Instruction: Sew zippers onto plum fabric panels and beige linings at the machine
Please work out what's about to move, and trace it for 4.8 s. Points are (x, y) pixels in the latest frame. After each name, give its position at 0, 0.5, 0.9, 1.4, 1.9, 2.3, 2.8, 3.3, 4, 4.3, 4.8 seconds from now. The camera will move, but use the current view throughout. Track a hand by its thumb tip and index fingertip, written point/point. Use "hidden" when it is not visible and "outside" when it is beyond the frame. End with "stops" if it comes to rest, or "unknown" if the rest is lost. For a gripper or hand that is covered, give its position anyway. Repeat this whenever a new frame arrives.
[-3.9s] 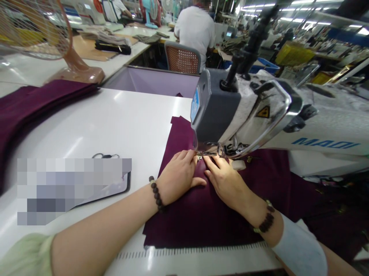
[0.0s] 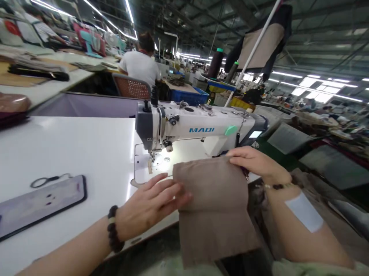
beige lining piece: (214, 207) (177, 179) (177, 176) (177, 179) (183, 180) (185, 199) (181, 193) (177, 188) (176, 182) (178, 183) (172, 187)
left hand: (171, 199)/(189, 194) (173, 205)/(171, 201) (165, 199)/(163, 202) (144, 193)/(140, 201) (145, 193)/(153, 187) (153, 179)/(158, 174) (155, 177)/(152, 166) (163, 217)/(169, 206) (161, 239)/(169, 232) (154, 223)/(165, 214) (150, 235)/(165, 219)
right hand: (225, 158)/(223, 164) (186, 217)/(180, 194) (189, 198)/(185, 196) (188, 190)/(194, 196) (190, 194)/(174, 189) (167, 186)/(161, 183) (161, 179)/(155, 168) (159, 175)/(153, 165) (173, 207)/(158, 203) (181, 244)/(165, 234) (217, 178)/(212, 175)

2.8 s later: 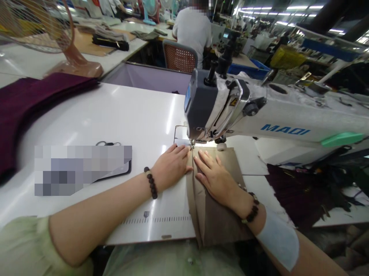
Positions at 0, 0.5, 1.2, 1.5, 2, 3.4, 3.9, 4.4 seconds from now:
beige lining piece: (218, 196) (217, 194) (218, 188) (221, 190) (211, 186) (213, 187) (214, 188) hidden
left hand: (193, 169)/(190, 155) (201, 235)/(208, 217) (198, 265)/(204, 251) (191, 239)/(202, 228) (180, 229)/(198, 223) (176, 225)/(198, 219) (178, 224)/(198, 216) unknown
right hand: (199, 174)/(194, 158) (198, 170)/(192, 154) (209, 216)/(194, 202) (215, 266)/(197, 243) (282, 206)/(269, 195) (288, 180)/(278, 175) (288, 175)/(279, 173) (360, 214)/(346, 215)

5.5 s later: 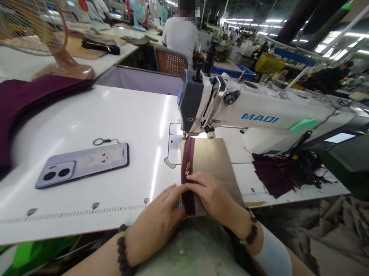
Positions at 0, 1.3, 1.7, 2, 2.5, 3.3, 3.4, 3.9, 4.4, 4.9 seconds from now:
beige lining piece: (210, 172) (213, 193) (212, 192) (212, 192) (214, 189) (212, 179) stops
plum zipper with gold pull: (188, 175) (193, 195) (193, 196) (193, 195) (195, 191) (195, 181) stops
left hand: (185, 210)/(187, 212) (192, 233)/(196, 241) (185, 180)/(187, 175) (185, 167)/(188, 159) (188, 169)/(190, 156) (188, 164)/(190, 149) (188, 164)/(189, 150) (188, 180)/(192, 170) (198, 214)/(203, 210) (195, 215)/(200, 211)
right hand: (194, 189)/(184, 186) (195, 175)/(187, 161) (194, 175)/(186, 162) (195, 175)/(187, 161) (196, 171)/(188, 158) (195, 163)/(188, 151) stops

